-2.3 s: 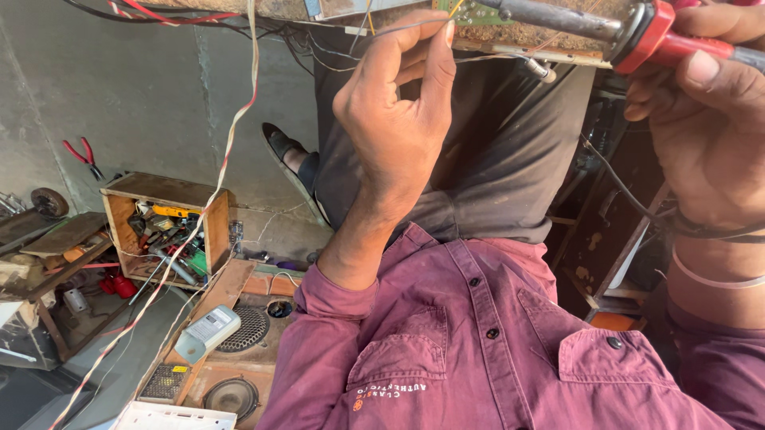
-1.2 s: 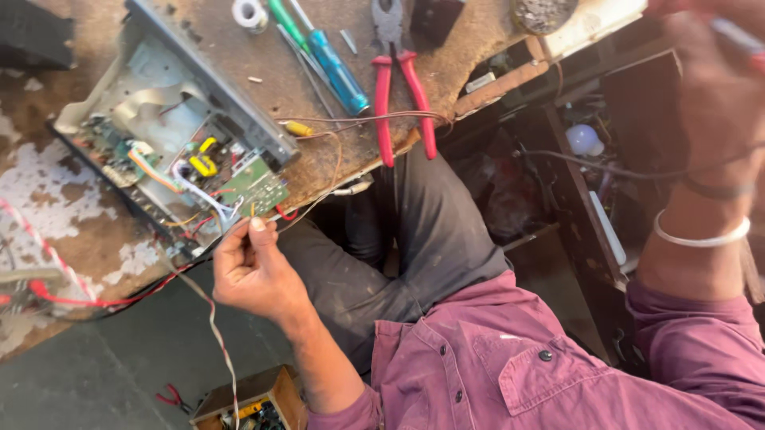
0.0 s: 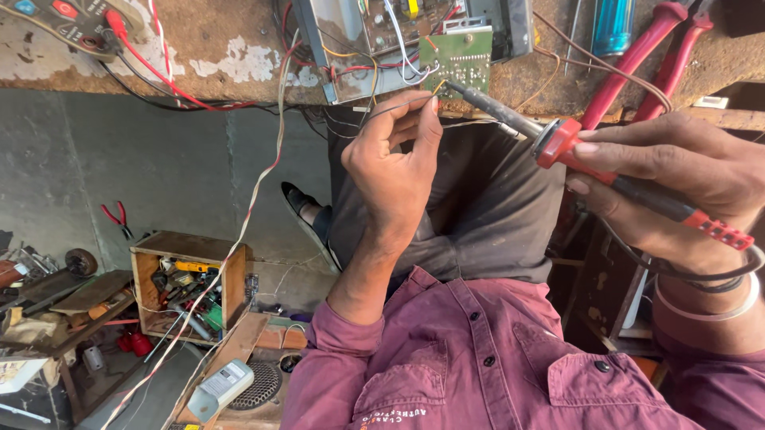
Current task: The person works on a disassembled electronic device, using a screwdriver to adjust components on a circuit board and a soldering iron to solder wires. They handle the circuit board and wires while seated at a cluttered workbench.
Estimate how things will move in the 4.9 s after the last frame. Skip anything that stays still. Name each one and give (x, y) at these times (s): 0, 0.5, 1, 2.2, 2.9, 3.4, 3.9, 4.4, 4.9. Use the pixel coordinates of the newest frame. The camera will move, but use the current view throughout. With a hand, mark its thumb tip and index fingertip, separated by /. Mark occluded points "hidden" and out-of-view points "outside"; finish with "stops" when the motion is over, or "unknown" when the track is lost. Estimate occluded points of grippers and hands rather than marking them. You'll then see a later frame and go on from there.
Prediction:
red and black soldering iron: (576, 150) (570, 157) (557, 174) hidden hidden hidden hidden hidden hidden
small green circuit board: (458, 62) (458, 62) (458, 62) (458, 62) (458, 62) (458, 62) (454, 75) stops
thin yellow wire: (436, 90) (437, 91) (437, 91) (418, 143) (444, 99) (441, 98) (435, 93) stops
left hand: (434, 106)/(424, 95) (434, 106)/(425, 96) (435, 109)/(423, 96) (438, 157)/(426, 147) (445, 104)/(434, 96) (442, 109)/(431, 101) (435, 100)/(425, 93) stops
right hand: (569, 170)/(581, 138) (567, 176)/(573, 151) (563, 197)/(562, 177) unknown

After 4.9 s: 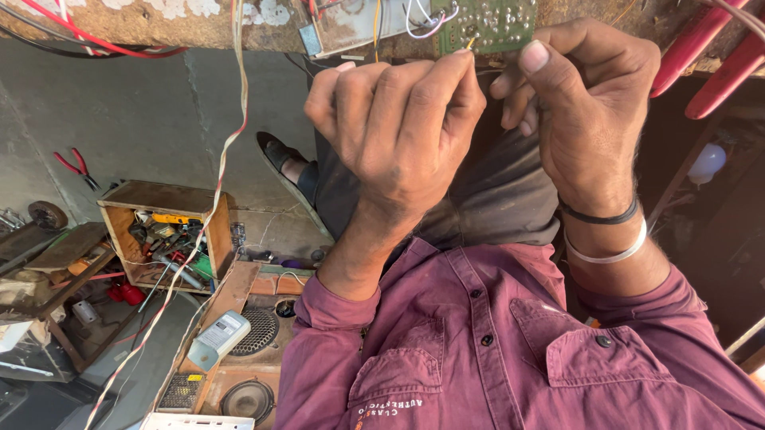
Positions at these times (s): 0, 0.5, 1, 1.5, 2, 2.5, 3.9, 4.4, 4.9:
small green circuit board: (489, 24) (496, 23) (493, 19) (495, 11) (487, 14) outside outside (494, 9) (491, 7)
thin yellow wire: (469, 45) (384, 35) (381, 30) (383, 21) (382, 21) (384, 13) (467, 54) (384, 22) (382, 27)
left hand: (465, 52)/(460, 55) (472, 55)/(472, 39) (467, 62)/(473, 44) (449, 61)/(466, 36) (444, 61)/(462, 38) (450, 57)/(473, 31) (465, 58)/(449, 35) (467, 47)/(454, 24) (463, 54)/(472, 27)
right hand: (536, 47)/(521, 69) (540, 45)/(523, 66) (533, 46)/(520, 72) (543, 78)/(567, 24) (566, 84)/(552, 46) outside (551, 57)/outside (558, 65)/outside (560, 65)/outside

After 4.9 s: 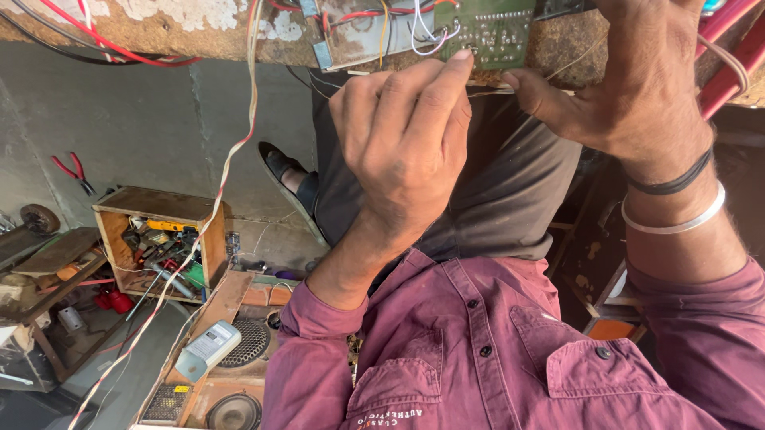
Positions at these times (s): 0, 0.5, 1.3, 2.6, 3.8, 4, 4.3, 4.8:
thin yellow wire: (382, 48) (383, 57) (384, 54) (383, 49) (428, 75) (418, 111) (424, 105) (414, 109)
left hand: (458, 75)/(465, 51) (445, 84)/(464, 46) (453, 83)/(465, 51) (449, 76)/(457, 54) (431, 94)/(414, 83) (448, 79)/(432, 82) (465, 73)/(443, 74) (466, 79)/(446, 91)
right hand: (548, 87)/outside (542, 86)/(585, 0) (547, 85)/(588, 5) (543, 88)/(516, 39) (541, 91)/(551, 25) (539, 91)/(554, 23) (542, 89)/(561, 21) (541, 88)/(573, 12)

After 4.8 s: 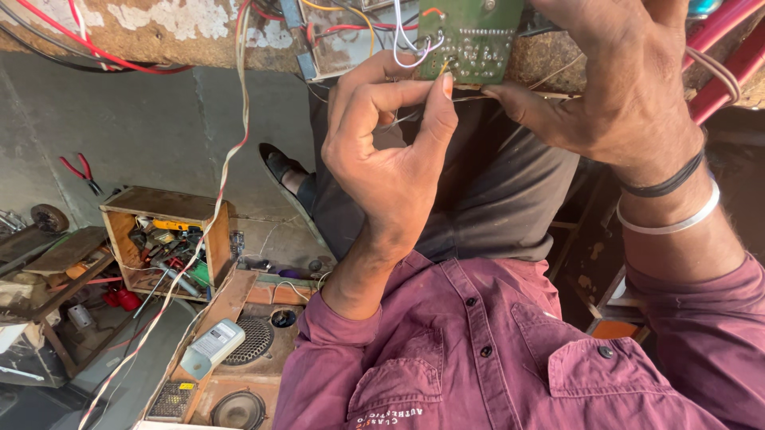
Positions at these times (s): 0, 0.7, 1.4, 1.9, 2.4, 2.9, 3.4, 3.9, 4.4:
small green circuit board: (467, 43) (466, 45) (468, 52) (473, 66) stops
thin yellow wire: (397, 117) (398, 117) (449, 76) (450, 83) (449, 88) (453, 84) (451, 87) (451, 88) (371, 49)
left hand: (448, 87)/(428, 99) (457, 84)/(433, 92) (456, 92)/(433, 105) (456, 102)/(437, 109) (454, 107)/(435, 117) (459, 100)/(440, 114) (455, 103)/(437, 120) (455, 107)/(437, 120) (456, 98)/(434, 119)
right hand: (528, 93)/(554, 18) (530, 96)/(551, 26) (532, 91)/(579, 25) (529, 104)/(577, 43) (532, 101)/(576, 46) (533, 103)/(575, 47) (534, 102)/(573, 49) stops

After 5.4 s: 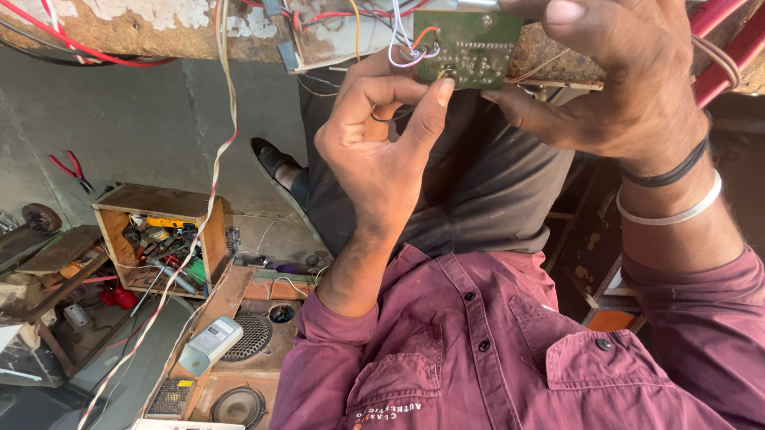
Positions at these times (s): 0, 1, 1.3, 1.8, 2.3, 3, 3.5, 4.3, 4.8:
left hand: (442, 92)/(428, 102) (441, 90)/(399, 80) (440, 91)/(400, 83) (443, 89)/(399, 82) (443, 89)/(390, 118) (443, 88)/(391, 116) (440, 89)/(386, 112) stops
right hand: (532, 87)/(568, 28) (501, 107)/(492, 73) (516, 108)/(492, 70) (519, 106)/(482, 88) (515, 101)/(487, 84) (525, 106)/(494, 89) outside (500, 128)/(481, 73) (500, 134)/(485, 85)

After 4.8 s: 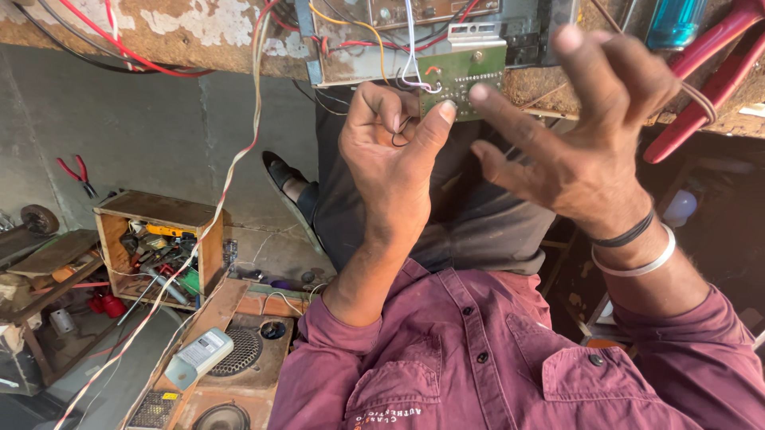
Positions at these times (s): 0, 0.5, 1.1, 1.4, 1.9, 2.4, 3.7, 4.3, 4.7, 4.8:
thin yellow wire: (382, 64) (381, 68) (379, 108) (378, 106) (379, 126) (387, 132) (365, 128) stops
left hand: (446, 109)/(397, 126) (445, 118)/(407, 130) (439, 129)/(421, 117) (449, 146)/(416, 105) (434, 150)/(430, 146) (443, 165)/(425, 160) (469, 135)/(454, 137) (475, 131)/(467, 135) stops
right hand: (500, 156)/(489, 110) (486, 133)/(561, 21) (488, 135)/(579, 24) (494, 137)/(599, 17) (494, 138)/(605, 25) (492, 137)/(593, 32) (488, 143)/(585, 30) (486, 141)/(585, 34) (486, 138)/(578, 33) (485, 138)/(566, 43)

